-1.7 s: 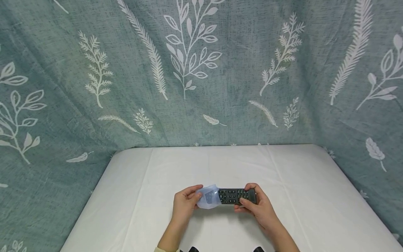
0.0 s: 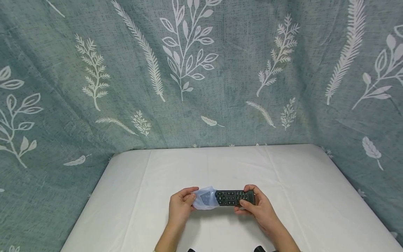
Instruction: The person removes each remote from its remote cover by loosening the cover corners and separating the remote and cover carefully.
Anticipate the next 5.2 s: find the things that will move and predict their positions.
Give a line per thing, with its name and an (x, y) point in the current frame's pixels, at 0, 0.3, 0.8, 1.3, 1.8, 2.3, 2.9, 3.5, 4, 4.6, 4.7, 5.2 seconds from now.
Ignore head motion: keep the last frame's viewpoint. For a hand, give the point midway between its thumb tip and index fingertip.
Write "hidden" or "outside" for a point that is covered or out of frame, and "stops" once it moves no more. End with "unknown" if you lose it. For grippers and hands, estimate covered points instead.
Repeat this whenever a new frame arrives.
black remote control: (226, 197) (226, 197) (226, 196) (228, 196) (229, 196) (230, 196) (230, 197) (231, 196) (232, 197) (233, 195) stops
translucent pale blue remote cover: (205, 198) (204, 197) (204, 196) (203, 197) (202, 197) (202, 197) (201, 197) (200, 197) (200, 196) stops
right hand: (244, 193) (244, 192) (245, 192) (246, 192) (247, 192) (247, 192) (248, 192) (248, 192) (249, 192) (250, 192) stops

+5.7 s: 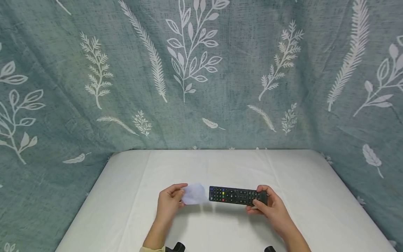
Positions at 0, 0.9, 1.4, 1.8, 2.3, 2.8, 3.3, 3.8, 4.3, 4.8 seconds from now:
black remote control: (238, 196) (246, 194) (244, 193) (242, 193) (238, 193) (237, 195) (236, 196) stops
translucent pale blue remote cover: (194, 194) (187, 193) (193, 196) (195, 196) (197, 197) (198, 202) (198, 206) stops
left hand: (189, 185) (185, 186) (190, 189) (194, 192) (195, 194) (198, 198) (197, 199) (201, 200) (201, 202) (200, 204)
right hand: (258, 193) (263, 193) (259, 193) (257, 193) (252, 195) (254, 198) (252, 200) (252, 203) (250, 208) (251, 203)

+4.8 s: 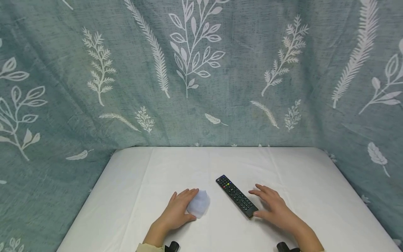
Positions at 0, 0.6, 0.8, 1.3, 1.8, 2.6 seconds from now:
translucent pale blue remote cover: (198, 204) (199, 203) (200, 202) (203, 200) (208, 199) (209, 199)
left hand: (202, 200) (205, 198) (206, 198) (210, 196) (215, 195) (215, 195)
right hand: (253, 200) (243, 194) (241, 195) (237, 196) (234, 200) (234, 200)

